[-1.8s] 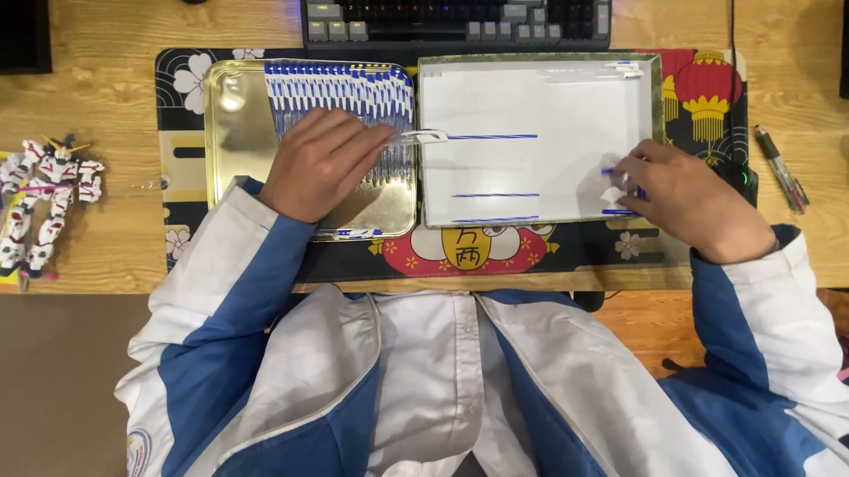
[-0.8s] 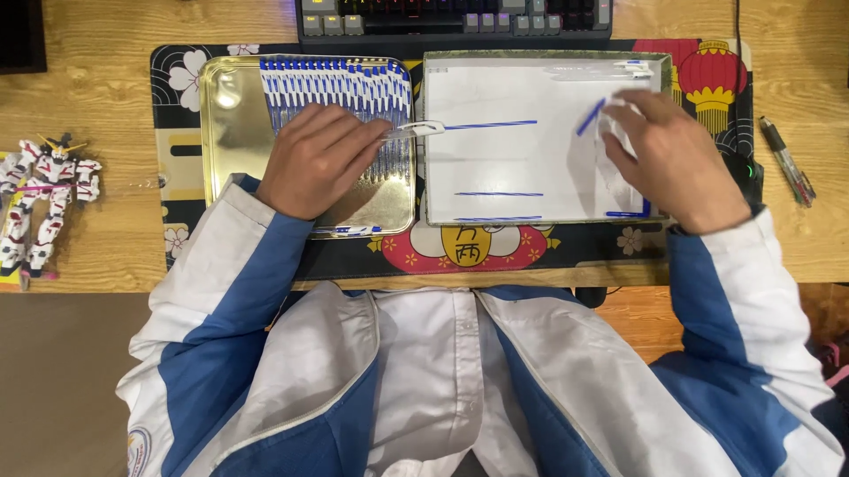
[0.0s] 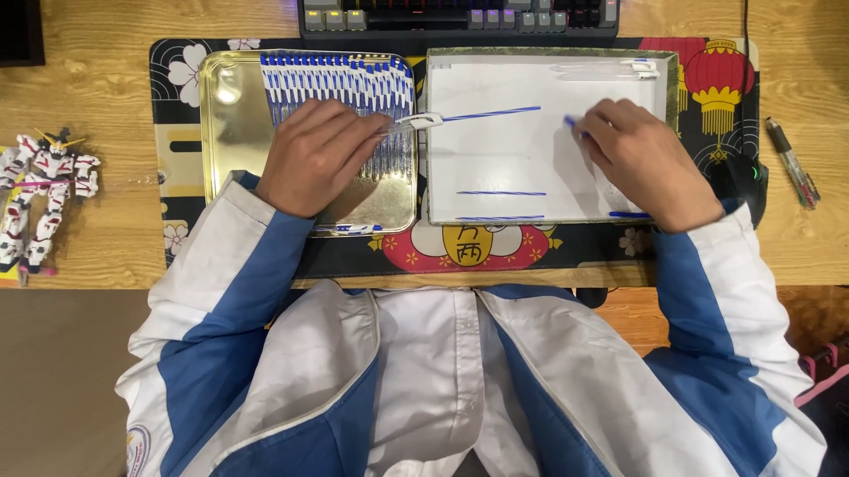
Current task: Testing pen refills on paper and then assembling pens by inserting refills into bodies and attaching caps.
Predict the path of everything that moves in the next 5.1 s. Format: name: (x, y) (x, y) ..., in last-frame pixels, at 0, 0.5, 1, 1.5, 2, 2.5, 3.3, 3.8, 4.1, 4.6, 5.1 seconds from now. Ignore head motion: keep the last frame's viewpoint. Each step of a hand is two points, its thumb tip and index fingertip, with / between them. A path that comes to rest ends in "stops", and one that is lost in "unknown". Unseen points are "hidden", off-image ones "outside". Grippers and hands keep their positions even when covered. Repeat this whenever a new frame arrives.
clear pen body with white clip: (391, 127) (377, 123) (388, 128) (382, 123) (397, 143) (397, 144) (397, 143) (399, 155) (399, 160) (403, 160) (407, 178)
blue pen cap: (572, 123) (605, 188) (598, 188) (487, 150) (468, 149) (465, 149) (466, 154) (450, 163) (444, 170) (448, 175) (444, 186)
left hand: (381, 133)/(387, 120) (383, 145)/(380, 129) (384, 144)/(383, 128) (376, 134)/(374, 121) (381, 147)/(394, 132) (381, 148)/(394, 133) (380, 148)/(393, 132) (380, 149)/(393, 139) (384, 153)/(395, 145) (385, 151)/(394, 144) (395, 177)/(406, 170)
right hand: (576, 132)/(587, 128) (600, 152)/(604, 136) (599, 199)/(606, 189) (489, 158)/(482, 144) (479, 156)/(472, 142) (484, 147)/(465, 142) (467, 158)/(448, 146) (462, 167)/(439, 139) (456, 175)/(430, 159) (459, 183)/(432, 162) (457, 194)/(431, 178)

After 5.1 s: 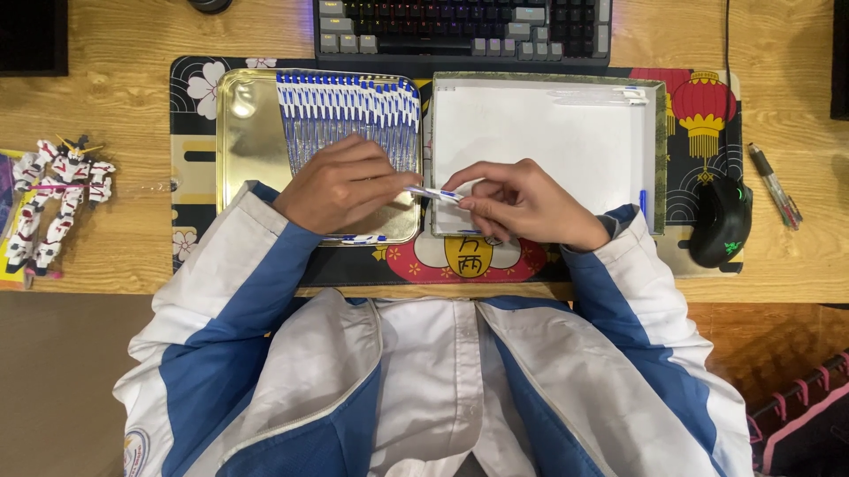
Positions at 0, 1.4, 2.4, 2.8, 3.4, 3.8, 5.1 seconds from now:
clear pen body with white clip: (417, 189) (428, 193) (423, 187) (437, 194) (326, 99) (266, 113) (284, 124)
blue pen cap: (452, 197) (451, 198) (453, 198) (479, 208) (329, 49) (271, 73) (279, 84)
left hand: (405, 189)/(415, 182) (417, 192)/(424, 190) (405, 183)/(418, 167) (411, 189)/(422, 176) (330, 127)/(317, 65) (267, 121)/(260, 116) (279, 120)/(269, 133)
right hand: (464, 205)/(440, 190) (436, 210)/(429, 188) (468, 198)/(414, 175) (441, 217)/(417, 186) (534, 212)/(542, 206) (590, 227)/(634, 244) (590, 232)/(580, 218)

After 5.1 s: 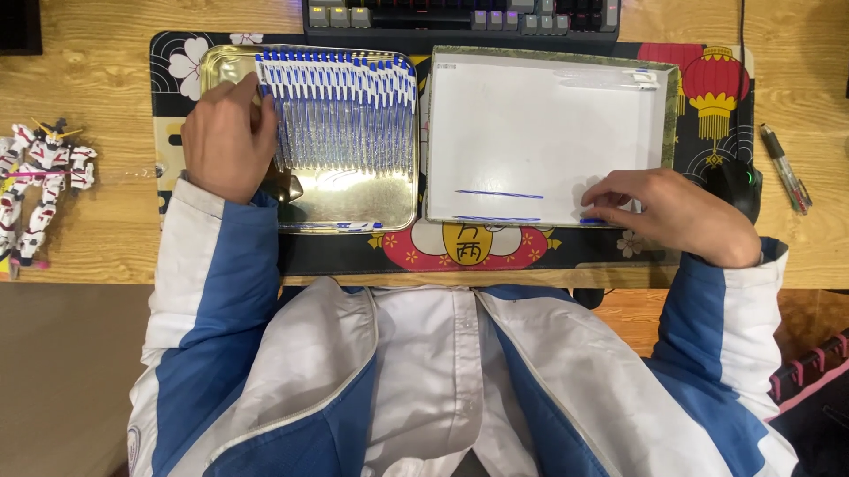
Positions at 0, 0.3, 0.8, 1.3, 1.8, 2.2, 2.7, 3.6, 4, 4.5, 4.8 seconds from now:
clear pen body with white clip: (609, 83) (609, 83) (609, 83) (605, 84) (581, 119) (475, 130) (390, 155) (406, 131) (398, 134) (404, 136) (405, 139)
left hand: (265, 99)/(254, 113) (264, 93)/(263, 76) (263, 103)/(250, 56) (264, 98)/(260, 102) (279, 99)/(264, 68) (286, 81)/(264, 30) (361, 157)/(375, 138) (345, 138)/(355, 117) (344, 137)/(353, 120) (344, 140)/(355, 121) (341, 143)/(355, 125)
right hand: (592, 218)/(583, 203) (595, 140)/(601, 129) (601, 104)/(607, 95) (610, 103)/(617, 87) (578, 124)/(586, 114) (478, 139)/(483, 131) (411, 166)/(406, 158) (431, 129)/(429, 56) (441, 145)/(424, 80) (491, 111)/(452, 93) (473, 127)/(459, 100)

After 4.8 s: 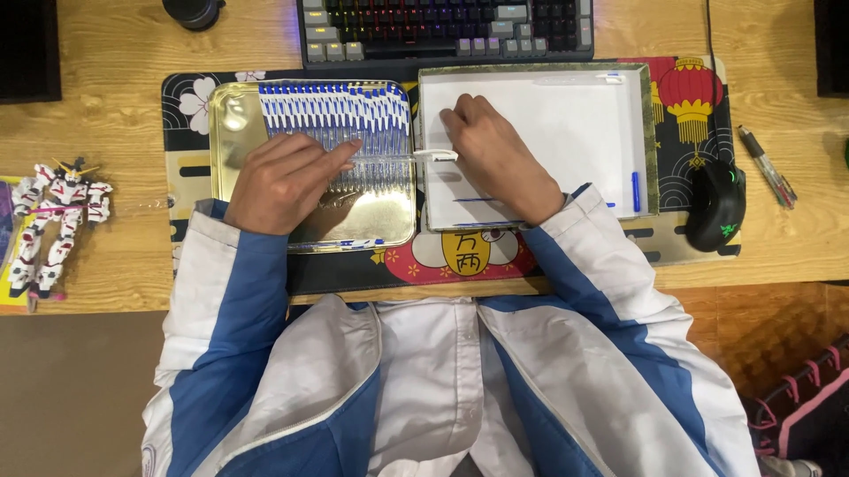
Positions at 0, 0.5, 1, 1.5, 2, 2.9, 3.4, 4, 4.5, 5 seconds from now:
clear pen body with white clip: (402, 158) (399, 147) (395, 140) (398, 144) (397, 143) (398, 141) (398, 138) (394, 133) (399, 140) (399, 142)
right hand: (465, 146)/(451, 121) (452, 133)/(438, 121) (482, 109)/(478, 106) (484, 113)/(482, 107) (480, 116)/(480, 116) (473, 120)/(472, 119) (480, 116)/(478, 115) (481, 112)/(478, 113) (476, 113)/(474, 113) (467, 124)/(466, 121)

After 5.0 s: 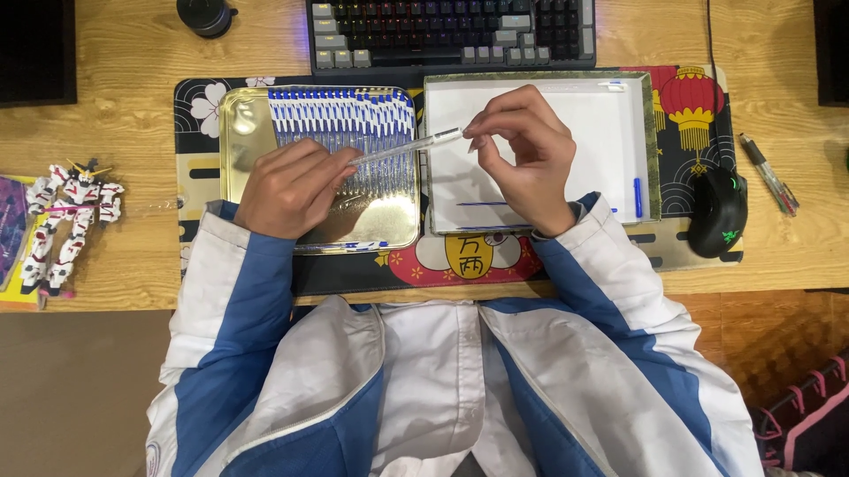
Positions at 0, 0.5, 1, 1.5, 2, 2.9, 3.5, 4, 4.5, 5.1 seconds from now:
clear pen body with white clip: (406, 147) (407, 152) (405, 149) (398, 159) (399, 166) (400, 162) (398, 162) (397, 159) (394, 154) (394, 151)
blue ink refill: (497, 204) (497, 204) (497, 204) (497, 204) (497, 204) (485, 220) (486, 222) (502, 157) (520, 130) (517, 136)
right hand: (472, 130)/(472, 127) (464, 136)/(459, 132) (454, 142)/(451, 129) (451, 167)/(448, 160) (463, 190)/(459, 181) (484, 221)/(493, 219) (494, 222)/(492, 218) (501, 162)/(500, 156) (532, 124)/(520, 128) (524, 129)/(513, 135)

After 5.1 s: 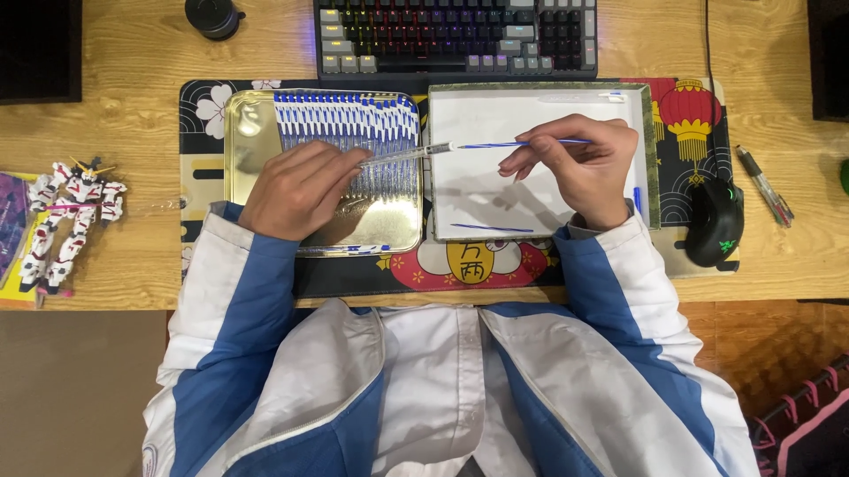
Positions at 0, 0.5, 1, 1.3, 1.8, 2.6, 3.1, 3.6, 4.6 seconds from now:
blue ink refill: (523, 143) (520, 142) (522, 139) (510, 142) (488, 147) (391, 164) (394, 166) (398, 171) (401, 169)
right hand: (530, 136)/(518, 141) (529, 135)/(517, 140) (535, 131)/(520, 135) (517, 134)/(507, 138) (484, 200)/(529, 79) (622, 213)/(611, 179) (633, 220)/(633, 195) (624, 223)/(630, 222) (589, 213)/(632, 227)

